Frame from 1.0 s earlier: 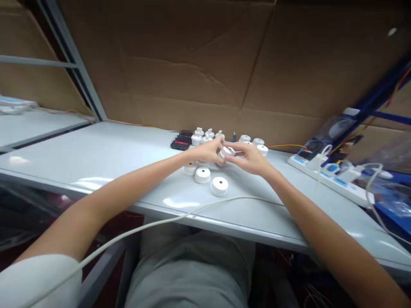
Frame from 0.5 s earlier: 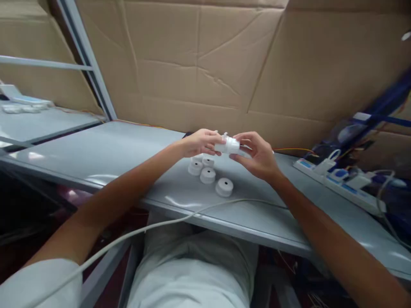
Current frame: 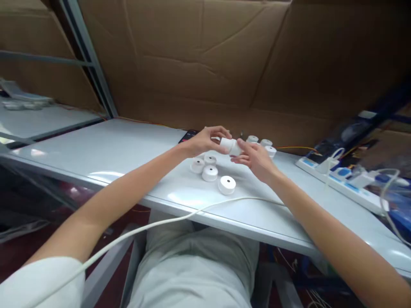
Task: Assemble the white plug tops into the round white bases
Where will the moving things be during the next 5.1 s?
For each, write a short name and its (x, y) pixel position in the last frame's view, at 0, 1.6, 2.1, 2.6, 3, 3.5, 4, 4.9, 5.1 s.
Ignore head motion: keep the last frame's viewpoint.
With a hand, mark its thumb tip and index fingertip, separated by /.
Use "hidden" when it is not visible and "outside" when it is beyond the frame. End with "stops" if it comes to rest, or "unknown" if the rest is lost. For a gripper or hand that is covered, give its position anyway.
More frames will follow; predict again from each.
round white base: (236, 148) (234, 153) (238, 142) (239, 136) stops
white plug top: (225, 145) hidden hidden hidden (239, 143) (239, 143) (239, 143) hidden hidden
round white base: (227, 184) (227, 184) (227, 184) (227, 184) (228, 177) (242, 157) (238, 158) (247, 151) (247, 157)
white plug top: (227, 136) (227, 136) (227, 136) (227, 136) (228, 137) (231, 149) (234, 163) (235, 149) (238, 154)
right hand: (235, 138)/(236, 148) (229, 149)/(234, 150) (240, 146)/(238, 146) (233, 140)/(235, 139) (227, 180)/(224, 177) (245, 158)/(243, 152) (237, 162)/(235, 155) (242, 160)/(249, 148) (245, 151)/(243, 154)

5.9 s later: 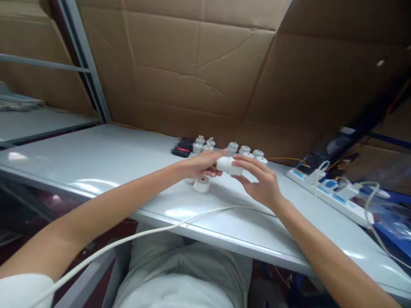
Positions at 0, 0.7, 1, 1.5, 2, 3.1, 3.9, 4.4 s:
round white base: (236, 167) (241, 162) (241, 162) (241, 162) (239, 163) (240, 167) (244, 170) (230, 159)
white plug top: (229, 159) (229, 158) (228, 160) (227, 160) (228, 160) (228, 165) (234, 168) (228, 164)
right hand: (233, 173)/(230, 165) (230, 172)/(239, 157) (232, 172)/(240, 160) (231, 172)/(239, 156) (229, 173)/(237, 157) (230, 172)/(237, 164) (248, 153)/(245, 170) (230, 159)/(233, 159)

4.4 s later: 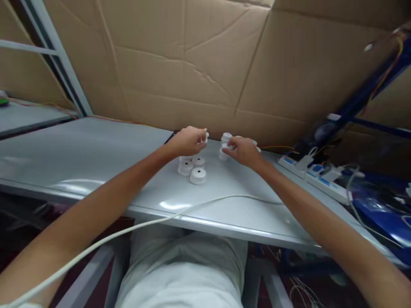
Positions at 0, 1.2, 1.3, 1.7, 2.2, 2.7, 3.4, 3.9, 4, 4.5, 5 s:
round white base: (198, 175) (223, 168) (223, 159) (225, 144) (224, 145) (227, 149) (219, 155) (218, 134) stops
white plug top: (202, 139) (213, 143) (212, 145) (214, 141) (213, 144) (216, 146) (214, 156) (216, 141) stops
round white base: (198, 162) (198, 162) (198, 162) (198, 162) (198, 162) (198, 162) (198, 162) (198, 162) (198, 162) (218, 167) (223, 156)
white plug top: (206, 134) (206, 134) (206, 134) (206, 134) (206, 134) (206, 134) (206, 134) (207, 135) (207, 135) (210, 147) (215, 157)
left hand: (205, 146)/(204, 146) (212, 151)/(211, 141) (214, 151)/(212, 143) (220, 144)/(217, 142) (221, 142)/(214, 148) (224, 149)/(218, 146) (216, 163)/(219, 153) (214, 138)/(215, 133) (214, 138)/(214, 129) (211, 154)/(217, 145) (217, 168)/(219, 151)
right hand: (225, 150)/(228, 150) (223, 169)/(220, 161) (224, 162)/(222, 154) (223, 152)/(229, 139) (223, 151)/(224, 142) (226, 148)/(226, 142) (216, 157)/(225, 153) (230, 150)/(232, 152) (226, 154)/(225, 153) (215, 174)/(217, 169) (219, 159)/(221, 154)

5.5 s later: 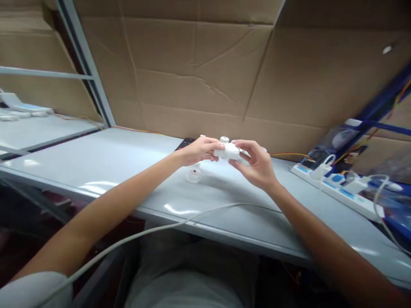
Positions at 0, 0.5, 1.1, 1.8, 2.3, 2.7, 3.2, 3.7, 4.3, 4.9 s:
round white base: (232, 152) (234, 156) (228, 163) (218, 155) (223, 146) stops
white plug top: (220, 151) (223, 151) (218, 161) (217, 161) (222, 152) stops
round white base: (194, 175) (194, 175) (194, 175) (194, 175) (194, 175) (203, 174) (224, 172) (226, 162) (232, 154) (234, 153)
white plug top: (200, 145) (200, 145) (200, 145) (200, 145) (200, 145) (201, 145) (215, 158) (221, 166) (222, 153) (224, 151)
left hand: (228, 147)/(225, 152) (229, 160)/(229, 150) (219, 170)/(225, 158) (219, 168)/(220, 155) (220, 155)/(224, 143) (202, 149)/(202, 139) (218, 166)/(219, 156) (224, 174)/(227, 157) (232, 143)/(226, 151) (234, 149)/(226, 148)
right hand: (229, 162)/(234, 148) (239, 142)/(230, 157) (229, 151)/(226, 160) (237, 149)/(240, 151) (224, 169)/(220, 165) (207, 189)/(203, 177) (221, 176)/(219, 171) (224, 165)/(226, 159) (227, 162)/(235, 150) (232, 148)/(235, 150)

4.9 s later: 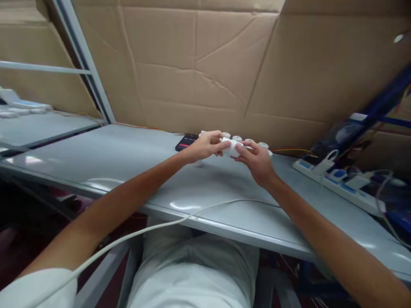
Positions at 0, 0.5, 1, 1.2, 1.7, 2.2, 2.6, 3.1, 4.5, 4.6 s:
round white base: (236, 149) (230, 156) (210, 144) (214, 138) (216, 134) stops
white plug top: (226, 146) (223, 156) (209, 150) (213, 143) (215, 141) stops
round white base: (197, 160) (197, 160) (197, 160) (197, 160) (197, 160) (197, 160) (209, 166) (221, 158) (217, 152) (216, 152)
white plug top: (204, 135) (204, 135) (204, 135) (205, 137) (206, 140) (212, 153) (222, 156) (232, 152) (226, 154) (226, 154)
left hand: (236, 144)/(228, 143) (224, 166)/(232, 153) (210, 152)/(210, 142) (211, 147)/(213, 135) (208, 144)/(207, 137) (213, 149)/(213, 147) (223, 145)/(218, 150) (219, 165)/(222, 156) (224, 151)/(220, 152) (224, 154)/(220, 149)
right hand: (234, 144)/(237, 146) (223, 159)/(235, 151) (224, 163)/(228, 155) (224, 167)/(225, 160) (217, 177)/(211, 164) (201, 176)/(201, 171) (210, 171)/(211, 160) (226, 158)/(228, 153) (223, 153)/(226, 152) (222, 153)/(226, 152)

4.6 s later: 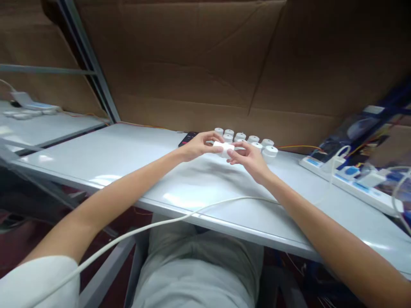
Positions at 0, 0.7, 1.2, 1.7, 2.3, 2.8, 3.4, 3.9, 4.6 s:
round white base: (219, 149) (219, 146) (223, 147) (224, 155) (225, 156) (214, 147) (216, 140) stops
white plug top: (229, 151) (229, 147) (233, 150) (234, 152) (234, 155) (213, 153) (214, 146) stops
left hand: (226, 151)/(223, 146) (228, 136)/(222, 151) (228, 150)/(227, 141) (227, 160)/(224, 151) (227, 165)/(230, 150) (216, 156)/(218, 146) (221, 132)/(222, 134) (222, 128)/(222, 132) (225, 176)/(231, 151)
right hand: (225, 150)/(229, 149) (225, 157)/(231, 144) (232, 139)/(230, 149) unknown

